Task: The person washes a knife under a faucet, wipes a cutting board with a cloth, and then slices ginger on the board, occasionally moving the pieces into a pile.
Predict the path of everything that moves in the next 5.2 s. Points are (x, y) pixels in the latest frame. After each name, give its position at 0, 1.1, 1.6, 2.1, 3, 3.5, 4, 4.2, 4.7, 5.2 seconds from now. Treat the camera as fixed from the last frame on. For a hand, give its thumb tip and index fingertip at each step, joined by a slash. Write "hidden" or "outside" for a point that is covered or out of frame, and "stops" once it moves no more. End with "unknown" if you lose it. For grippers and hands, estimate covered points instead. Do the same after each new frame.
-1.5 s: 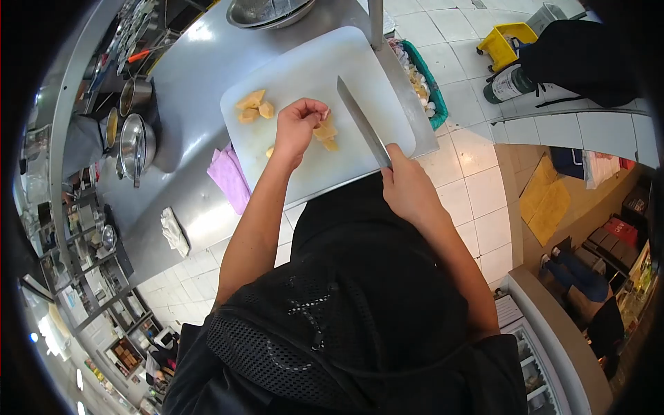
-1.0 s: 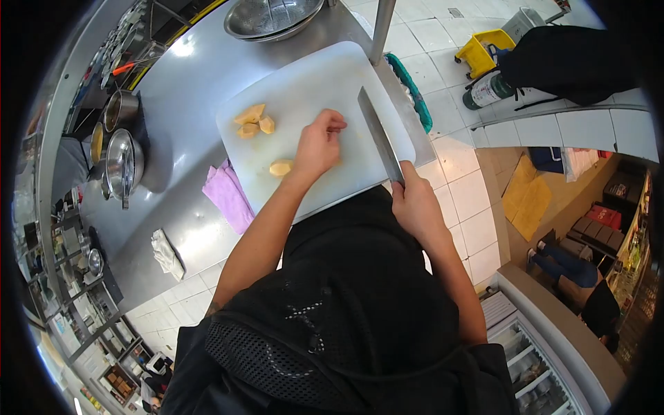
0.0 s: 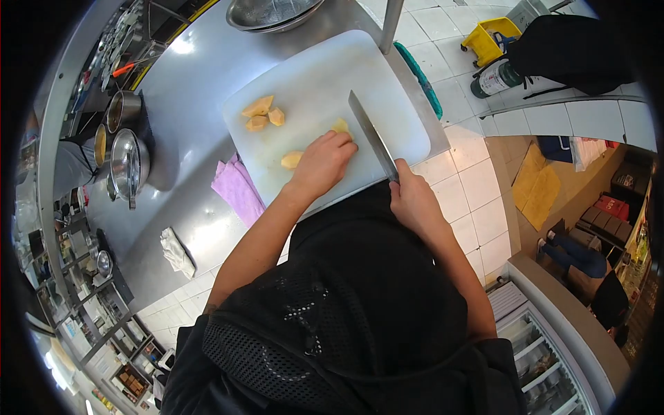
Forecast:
steel cleaver knife: (377, 143) (371, 137) (342, 121) (351, 134) (336, 122) (335, 126) (351, 138) (333, 123) (342, 137) (342, 133)
left hand: (344, 154)/(354, 147) (339, 130)/(341, 125) (337, 133)/(338, 126) (337, 134)/(337, 127) (335, 137)/(336, 131) (336, 141)/(336, 132) (336, 146)/(337, 135) stops
right hand: (393, 184)/(397, 169) (398, 179)/(396, 163) (379, 163)/(376, 152) (386, 173)/(382, 162) (383, 160)/(377, 145) (380, 158)/(372, 144) (388, 166)/(381, 152) (378, 156)/(372, 143) (378, 164)/(379, 154) (390, 167)/(386, 154)

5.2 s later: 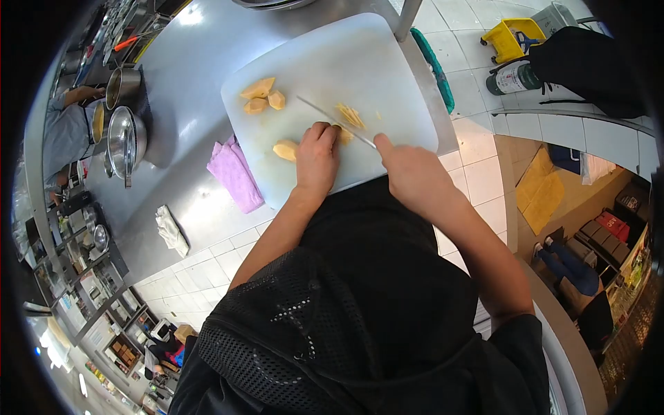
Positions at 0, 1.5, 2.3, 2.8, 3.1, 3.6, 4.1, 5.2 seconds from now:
steel cleaver knife: (344, 127) (348, 135) (345, 133) (321, 125) (340, 129) (348, 136) (356, 133) (356, 150)
left hand: (334, 139)/(338, 130) (335, 140)/(336, 132) (336, 141)/(334, 131) (336, 144)/(334, 135) (330, 147)/(328, 139) (332, 142)/(331, 137) (337, 138)/(335, 130) (336, 153)/(336, 147)
right hand: (393, 167)/(390, 153) (390, 164)/(391, 156) (383, 155)/(385, 150) (361, 146)/(366, 138) (378, 150)/(384, 141) (390, 162)/(394, 154) (395, 161)/(399, 153) (399, 178)/(398, 167)

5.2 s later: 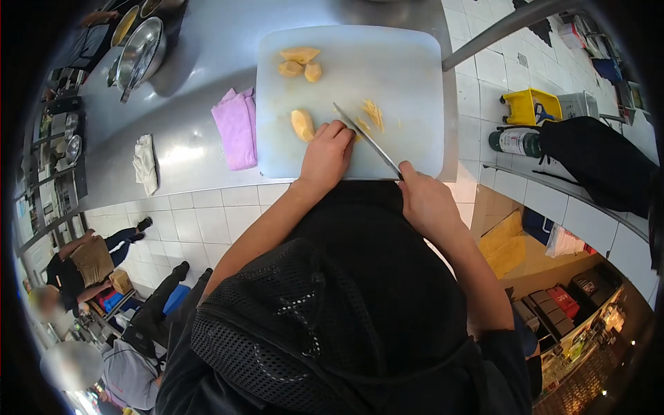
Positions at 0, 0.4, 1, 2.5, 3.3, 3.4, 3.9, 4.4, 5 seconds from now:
steel cleaver knife: (373, 146) (365, 143) (358, 129) (406, 150) (414, 130) (414, 134) (414, 132) (441, 140) (373, 174)
thin-cut ginger batch: (369, 117) (371, 118) (372, 115) (396, 110) (389, 106) (389, 107) (394, 109) stops
oval peeled ginger piece: (302, 124) (302, 124) (302, 124) (302, 124) (309, 129) (310, 130) (330, 142) (352, 156) (349, 155)
left hand: (351, 142)/(354, 137) (352, 142)/(353, 139) (343, 144)/(349, 137) (351, 68)/(362, 55) (322, 99)/(328, 88) (307, 110)/(311, 98) (376, 154)/(383, 117) (363, 136)/(372, 111) (348, 156)/(355, 143)
right hand: (404, 186)/(406, 176) (398, 185)/(398, 174) (383, 163)/(390, 157) (425, 199)/(432, 190) (412, 177)/(416, 163) (411, 183)/(413, 165) (409, 181)/(411, 162) (427, 193)/(437, 174) (396, 241)/(397, 220)

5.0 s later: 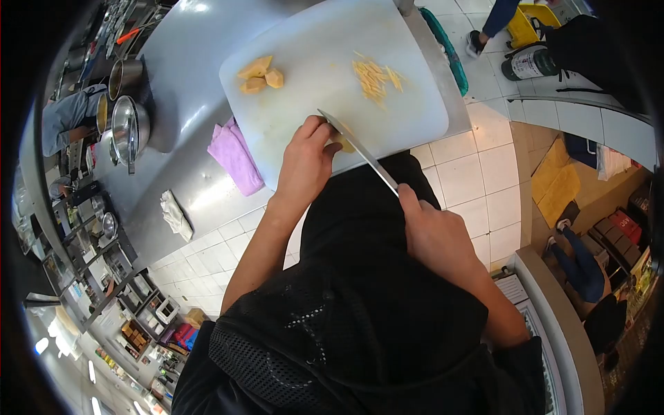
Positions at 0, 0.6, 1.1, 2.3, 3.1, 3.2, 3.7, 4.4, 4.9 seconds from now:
steel cleaver knife: (365, 157) (350, 144) (339, 128) (348, 150) (347, 145) (339, 131) (353, 156) (337, 137) (425, 102)
oval peeled ginger piece: (343, 143) (340, 141) (341, 141) (328, 141) (327, 141) (330, 141) (324, 140) (323, 142) (331, 143)
right hand: (414, 220)/(408, 197) (394, 200)/(390, 180) (386, 183)/(380, 163) (396, 209)/(390, 187) (393, 198)/(387, 176) (386, 183)/(380, 164) (403, 213)/(397, 187) (389, 190)/(381, 164) (436, 165)/(438, 138)

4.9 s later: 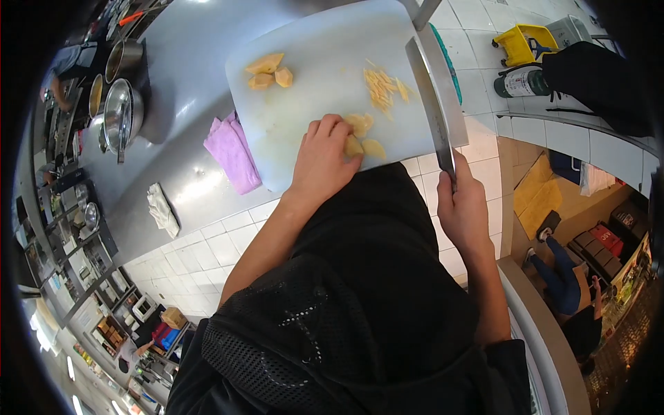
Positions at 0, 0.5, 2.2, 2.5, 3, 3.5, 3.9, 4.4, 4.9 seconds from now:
steel cleaver knife: (435, 116) (432, 113) hidden (427, 117) (434, 124) (393, 138) (355, 166) (351, 168) (356, 173)
oval peeled ginger piece: (353, 147) (343, 157) (343, 157) (343, 157) (343, 157) (343, 157) (335, 153) (331, 150) (326, 150)
flat ginger slices: (361, 124) (372, 135) (361, 125) (368, 121) (362, 124) (353, 125) stops
left hand: (354, 156)/(349, 131) (366, 153)/(374, 139) (345, 131)/(356, 117) (368, 122)/(372, 111) (358, 116)/(366, 108) (302, 127)/(306, 116) (330, 153)/(328, 143) stops

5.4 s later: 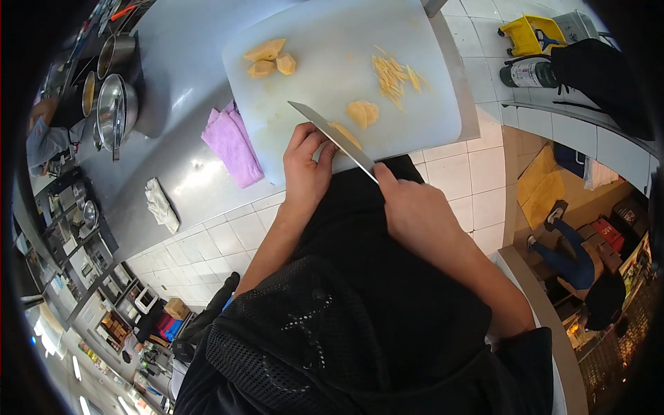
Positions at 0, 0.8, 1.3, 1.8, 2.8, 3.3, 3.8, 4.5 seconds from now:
steel cleaver knife: (341, 143) (345, 123) (339, 122) (359, 161) (344, 146) (361, 157) (359, 127) (339, 133)
oval peeled ginger piece: (336, 142) (342, 145) (354, 151) (348, 148) (341, 141) (341, 142) (349, 146) (362, 152)
right hand: (395, 200)/(388, 177) (388, 169)/(385, 155) (383, 173)/(378, 153) (410, 217)/(401, 187) (397, 203)/(391, 182) (406, 210)/(397, 188) (390, 165)/(386, 149) (390, 177)/(384, 162)

